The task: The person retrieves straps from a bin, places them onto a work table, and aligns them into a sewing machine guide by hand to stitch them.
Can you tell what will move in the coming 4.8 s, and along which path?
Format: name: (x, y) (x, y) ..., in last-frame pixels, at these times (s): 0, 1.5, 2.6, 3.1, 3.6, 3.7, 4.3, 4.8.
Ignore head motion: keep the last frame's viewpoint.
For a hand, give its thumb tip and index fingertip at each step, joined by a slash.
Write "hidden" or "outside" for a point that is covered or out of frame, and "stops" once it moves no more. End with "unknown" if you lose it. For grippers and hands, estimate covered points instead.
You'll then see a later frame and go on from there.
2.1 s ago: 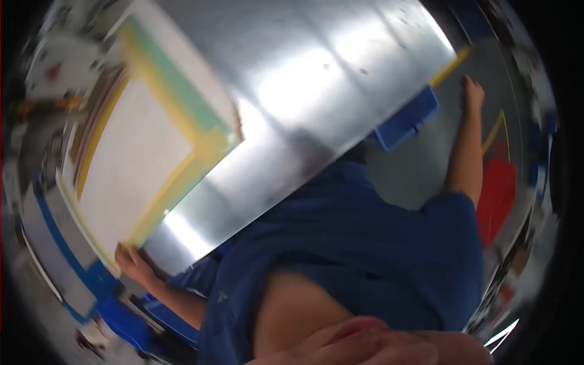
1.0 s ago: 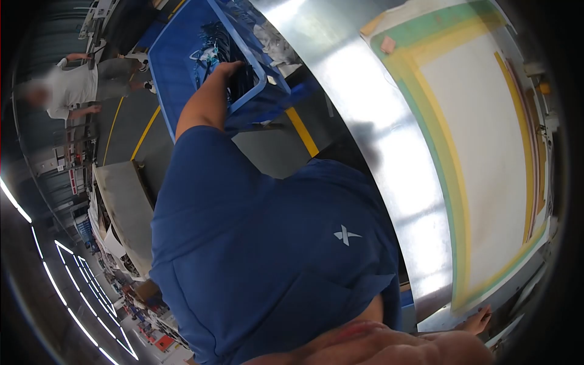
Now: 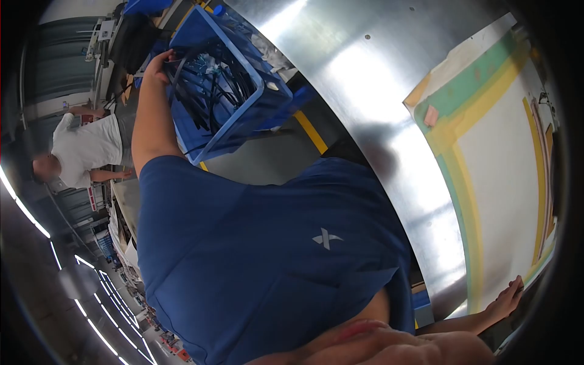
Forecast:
bundle of navy straps with blue clasps: (187, 87) hidden (531, 242) (515, 241) (520, 226) (519, 221) (510, 218) (507, 265)
single navy strap with blue clasp: hidden hidden (469, 326) (475, 329) (490, 316) (489, 316) (503, 280) hidden

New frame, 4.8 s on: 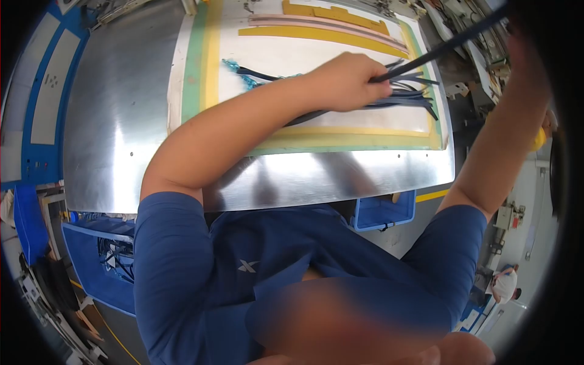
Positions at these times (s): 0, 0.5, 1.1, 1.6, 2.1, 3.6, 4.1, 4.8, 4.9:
bundle of navy straps with blue clasps: (351, 99) (324, 94) (311, 95) stops
single navy strap with blue clasp: (433, 55) (326, 38) (295, 24) (297, 24) (306, 21) (327, 25) (306, 20) (319, 22) (319, 20)
left hand: (390, 96)/(382, 78) (257, 35)/(260, 29) (254, 29)/(252, 23) (257, 32)/(253, 15) (242, 23)/(250, 18) (236, 28)/(256, 17) (240, 28)/(256, 17) (247, 26)/(254, 18) (247, 27)/(252, 20)

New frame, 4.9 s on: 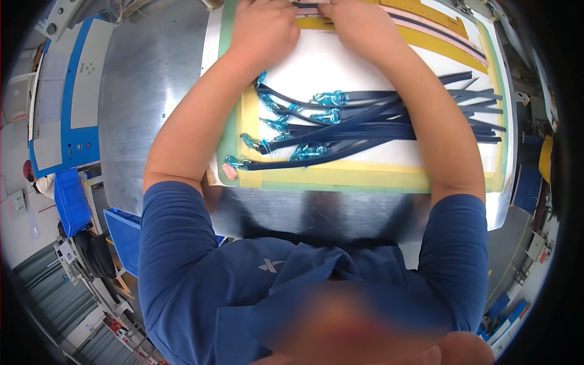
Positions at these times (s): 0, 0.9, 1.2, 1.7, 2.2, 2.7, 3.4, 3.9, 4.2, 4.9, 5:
single navy strap with blue clasp: (385, 15) (392, 16) (394, 16) (396, 19) (390, 15) (389, 17) (388, 16) (402, 20) (383, 16) (390, 12) (390, 11)
left hand: (287, 21)/(293, 10) (295, 24)/(297, 4) (277, 20)/(289, 8) (292, 23)/(289, 5) (294, 21)/(288, 7) (295, 21)/(287, 15) (297, 19)/(291, 7) (299, 20)/(294, 16) (299, 22)/(295, 9) (323, 27)/(315, 8) (322, 25)/(317, 6)
right hand: (335, 17)/(336, 19) (335, 15)/(337, 18) (335, 13)/(335, 15) (334, 15)/(335, 16) (333, 16)/(330, 13) (335, 16)/(326, 11) (334, 15)/(321, 9) (351, 17)/(333, 8) (392, 24)/(369, 10) (385, 24)/(359, 10) (387, 24)/(362, 11)

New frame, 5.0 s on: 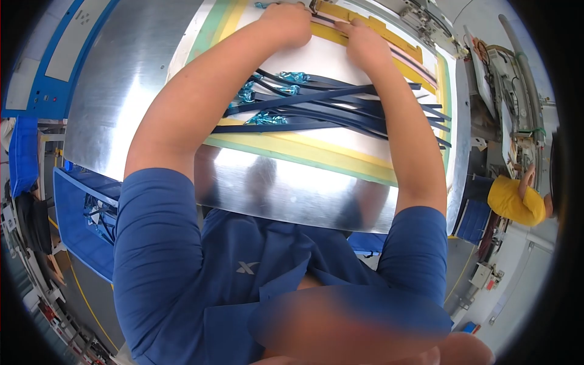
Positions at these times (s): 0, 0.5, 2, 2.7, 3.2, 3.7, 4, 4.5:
single navy strap with blue clasp: (360, 30) (354, 29) (353, 26) (352, 23) (339, 19) (328, 13) (327, 10) (318, 7)
left hand: (303, 29)/(304, 15) (307, 28)/(312, 13) (338, 38)/(339, 18) (348, 41)/(348, 20) (348, 39)/(349, 21) (347, 38)/(349, 20) (354, 40)/(356, 21) (364, 47)/(364, 25)
right hand: (355, 39)/(339, 26) (379, 47)/(365, 34) (392, 52)/(377, 38) (404, 58)/(389, 42) (412, 62)/(397, 45) (415, 63)/(399, 47) (410, 60)/(395, 43) (402, 53)/(385, 38)

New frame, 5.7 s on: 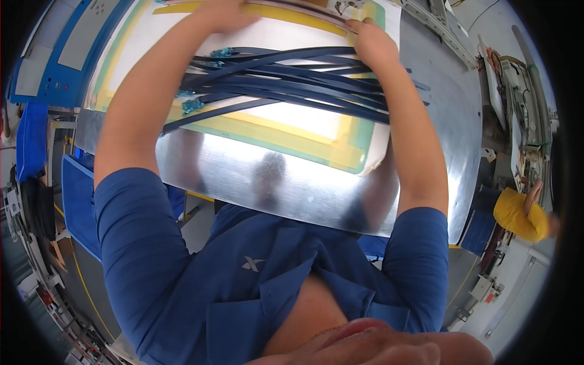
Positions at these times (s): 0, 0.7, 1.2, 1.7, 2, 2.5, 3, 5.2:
bundle of navy straps with blue clasps: (292, 78) (292, 78) (292, 78) (259, 80) (295, 92) (322, 94) stops
single navy strap with blue clasp: (287, 3) (268, 1) (272, 1) (274, 6) (301, 14) (344, 29) (349, 30) hidden
left hand: (254, 16)/outside (196, 11)/outside (195, 11)/outside (202, 11)/outside (239, 15)/(222, 5) (269, 25)/(271, 5) (295, 35)/(297, 11) unknown
right hand: (365, 36)/(348, 22) (343, 27)/(344, 17) (346, 26)/(344, 17) (327, 82)/(339, 75) (307, 120)/(317, 73) (317, 109)/(335, 75) (319, 24)/(329, 17) unknown

